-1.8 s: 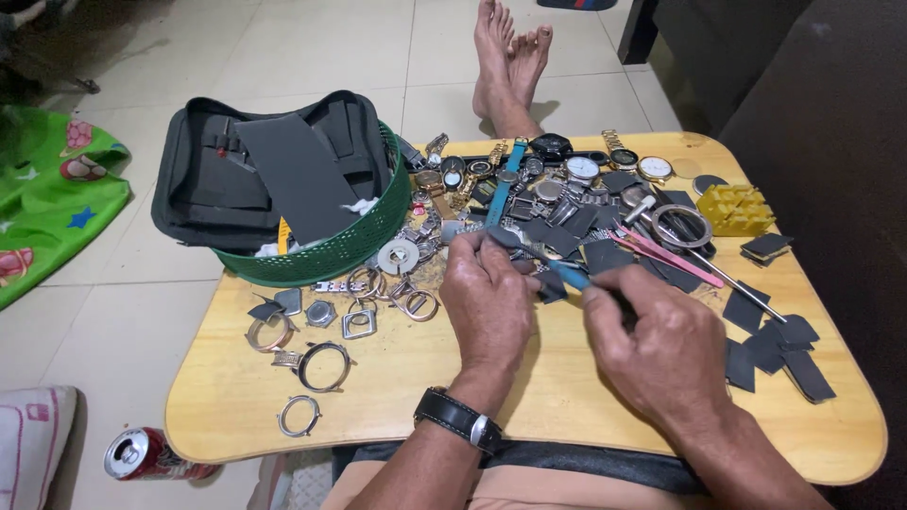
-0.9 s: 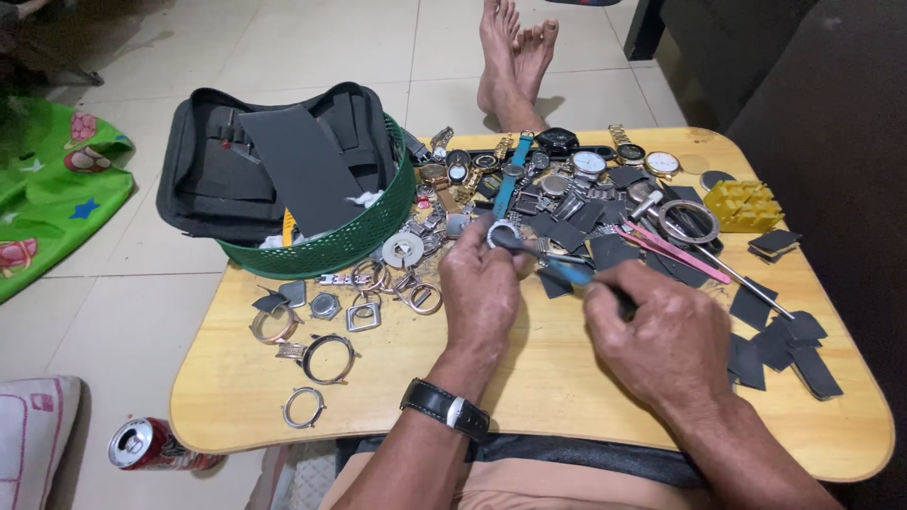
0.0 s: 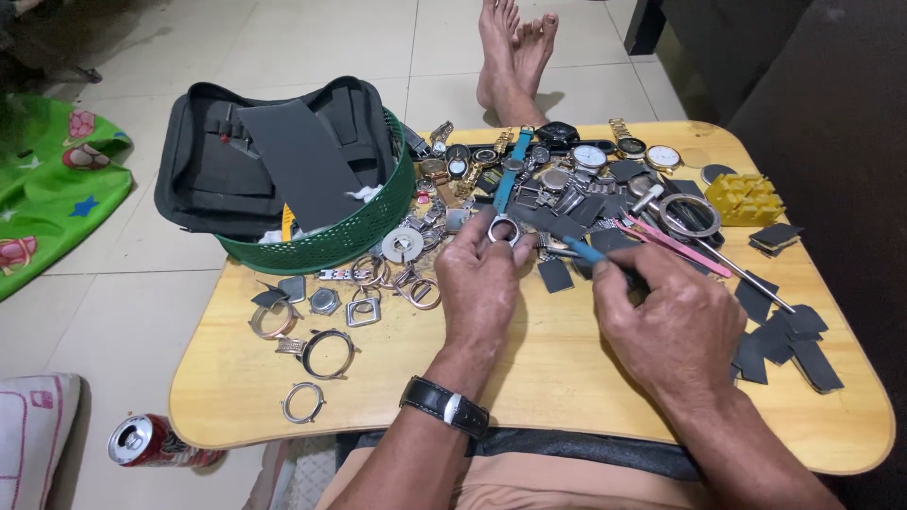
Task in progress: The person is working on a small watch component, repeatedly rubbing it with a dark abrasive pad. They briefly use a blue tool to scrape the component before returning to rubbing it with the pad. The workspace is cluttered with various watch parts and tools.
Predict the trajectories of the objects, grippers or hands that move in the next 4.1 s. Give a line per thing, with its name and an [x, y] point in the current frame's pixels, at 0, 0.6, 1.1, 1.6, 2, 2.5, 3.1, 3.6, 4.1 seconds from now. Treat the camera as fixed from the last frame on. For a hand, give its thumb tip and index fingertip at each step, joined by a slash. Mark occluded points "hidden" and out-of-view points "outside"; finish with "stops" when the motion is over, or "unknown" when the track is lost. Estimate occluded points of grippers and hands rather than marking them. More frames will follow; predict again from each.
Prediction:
blue toothbrush: [584, 254] [660, 204] [583, 253] [589, 241] [584, 244] [593, 257] [601, 262] [589, 270] [591, 261]
left hand: [509, 242]/[486, 209] [514, 251]/[500, 207] [507, 249]/[494, 213] [502, 245]/[485, 208] [510, 243]/[502, 213] [495, 220]/[514, 225] [505, 223]/[521, 222] [498, 234]/[500, 204] [519, 215]/[540, 250]
right hand: [612, 264]/[609, 265] [676, 225]/[667, 230] [598, 273]/[596, 268] [607, 271]/[605, 265] [598, 277]/[595, 267] [608, 279]/[602, 270] [622, 277]/[620, 279] [612, 279]/[602, 282] [603, 273]/[598, 274]

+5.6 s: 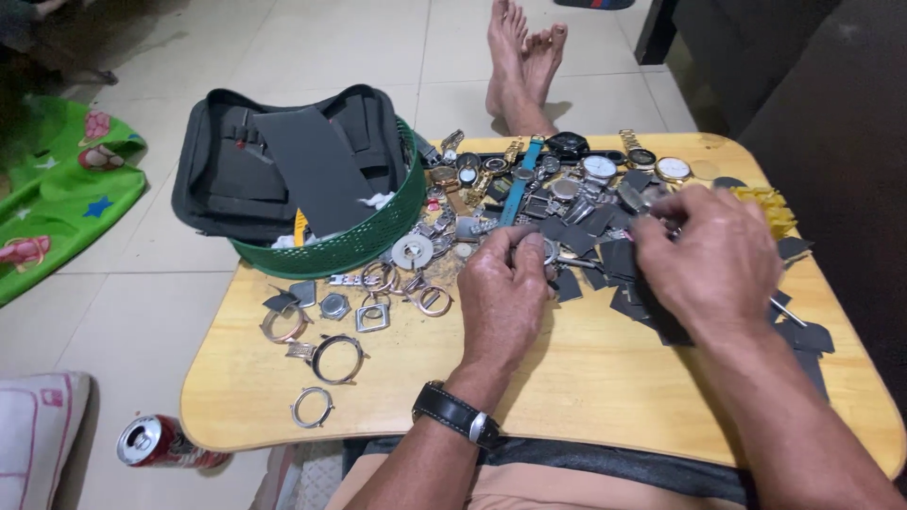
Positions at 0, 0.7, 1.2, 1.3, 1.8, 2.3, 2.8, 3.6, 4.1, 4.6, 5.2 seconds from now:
silver metal watch case: [543, 249] [547, 249] [548, 250] [549, 251] [550, 252] [551, 252] [551, 253] [551, 254] [553, 264] stops
blue toothbrush: [656, 231] [740, 213] [745, 270] stops
small dark abrasive pad: hidden hidden hidden hidden [636, 257] [644, 247] [640, 249] [572, 238] [560, 238] [559, 231] [558, 230]
left hand: [537, 236]/[544, 232] [538, 235]/[546, 233] [539, 234]/[546, 232] [538, 235]/[545, 232] [540, 233]/[547, 233] [540, 236]/[547, 234] [541, 235]/[547, 234] [535, 232]/[542, 244] [527, 241]/[541, 245] [531, 243]/[550, 250] [532, 247]/[547, 255]
right hand: [638, 222]/[655, 214] [757, 218]/[752, 203] [657, 274]/[656, 261] [653, 285]/[658, 260] [650, 290]/[669, 286] [657, 272]/[668, 277] [623, 279]/[651, 271] [579, 244]/[591, 221] [554, 253]/[560, 235] [568, 232]/[577, 219] [559, 236]/[570, 217]

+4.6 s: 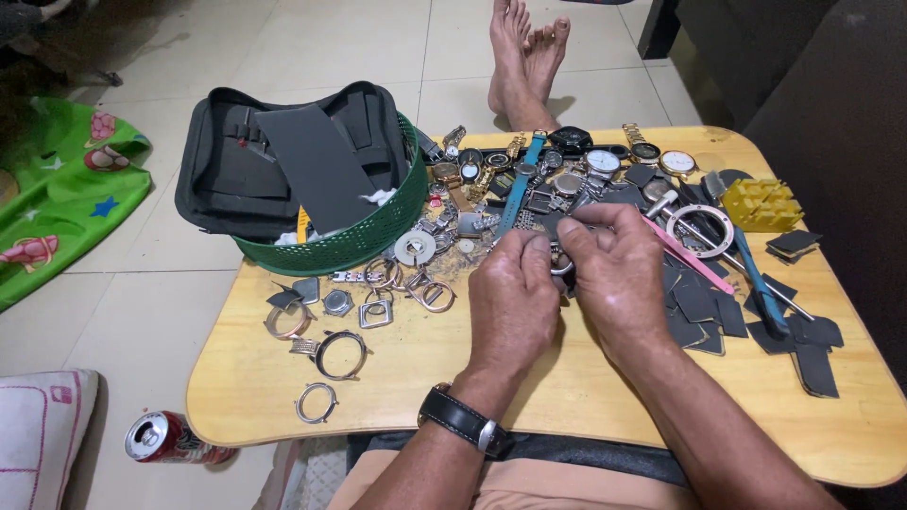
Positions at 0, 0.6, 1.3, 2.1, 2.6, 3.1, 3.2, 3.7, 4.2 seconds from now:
right hand: [569, 225]/[579, 212] [561, 229]/[572, 210] [563, 226]/[575, 207] [552, 237]/[555, 223] [570, 230]/[577, 208] [563, 236]/[572, 219] [570, 231]/[575, 213] [556, 242]/[562, 217] [557, 237]/[568, 211]

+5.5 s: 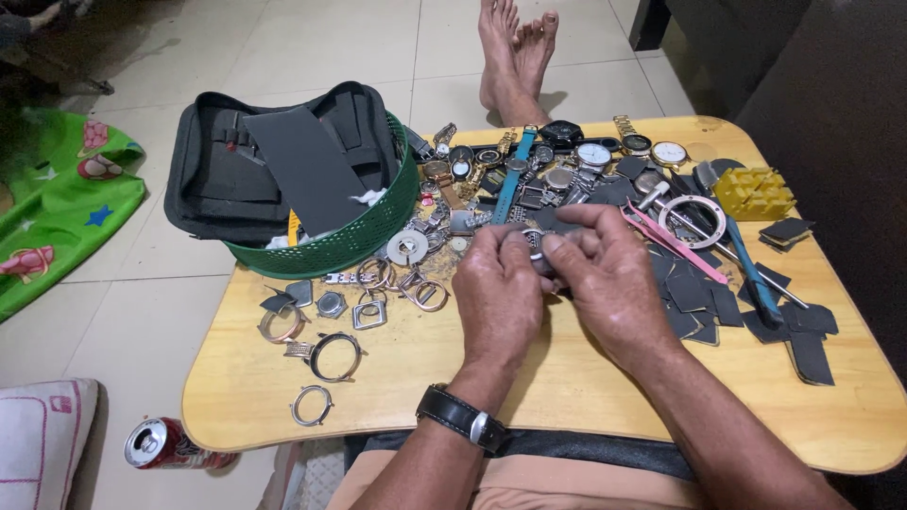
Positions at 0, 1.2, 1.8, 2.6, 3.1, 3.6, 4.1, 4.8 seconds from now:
silver metal watch case: [534, 246] [550, 256] [553, 255] [553, 257] [553, 255] [551, 253] [557, 259] [557, 260]
left hand: [512, 238]/[525, 229] [535, 244]/[537, 233] [537, 246]/[550, 229] [542, 246]/[548, 243] [537, 244]/[548, 245] [535, 244]/[544, 241] [538, 240]/[554, 242] [538, 236]/[543, 238]

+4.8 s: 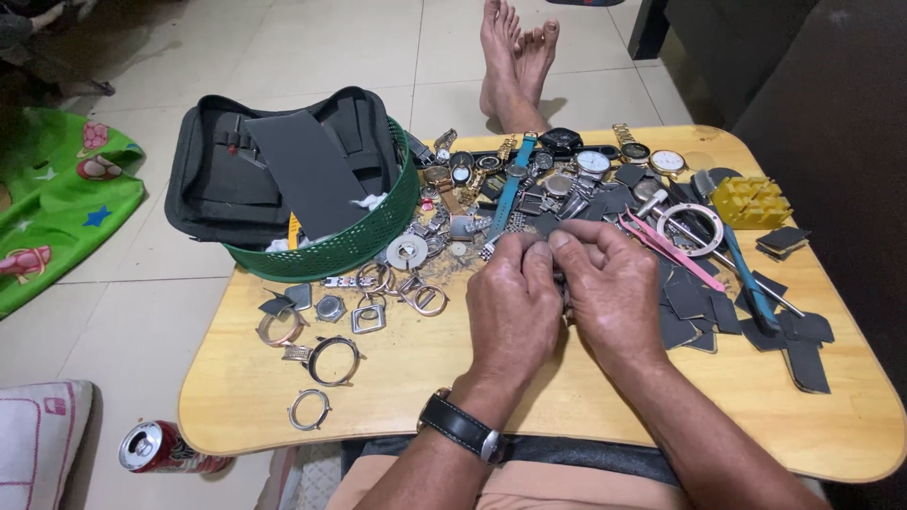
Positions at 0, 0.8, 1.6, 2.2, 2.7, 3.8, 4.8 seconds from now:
left hand: [537, 243]/[542, 245] [518, 240]/[533, 242] [541, 253]/[544, 256] [529, 244]/[547, 247] [537, 246]/[555, 252] [532, 244]/[543, 244] [515, 240]/[534, 235]

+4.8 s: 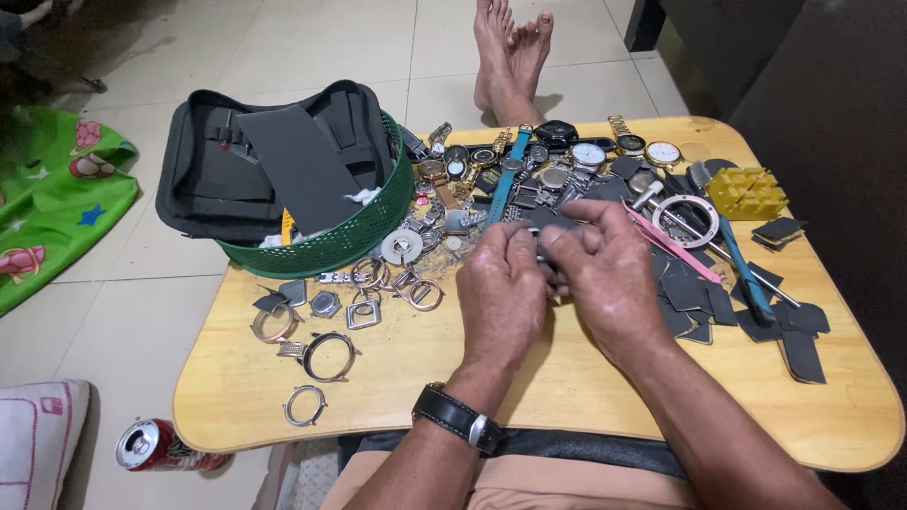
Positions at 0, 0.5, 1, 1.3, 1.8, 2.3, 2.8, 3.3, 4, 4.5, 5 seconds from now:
silver metal watch case: [541, 246] [537, 250] [546, 253] [548, 252] [555, 259] [539, 250] [543, 249] [540, 250] [544, 255] [548, 256] [539, 252]
left hand: [508, 233]/[528, 228] [507, 236]/[522, 233] [522, 240]/[532, 235] [527, 245]/[542, 241] [530, 245]/[539, 243] [514, 239]/[528, 231] [516, 243]/[521, 226] [514, 232]/[524, 226] [520, 237]/[532, 236] [522, 243]/[535, 240] [513, 236]/[527, 232]
right hand: [546, 233]/[562, 210] [540, 238]/[556, 212] [553, 226]/[556, 213] [562, 224]/[565, 209] [563, 225]/[571, 213] [544, 231]/[554, 216] [553, 230]/[556, 214] [545, 230]/[550, 214] [551, 234]/[558, 216] [560, 229]/[565, 210] [547, 236]/[554, 217]

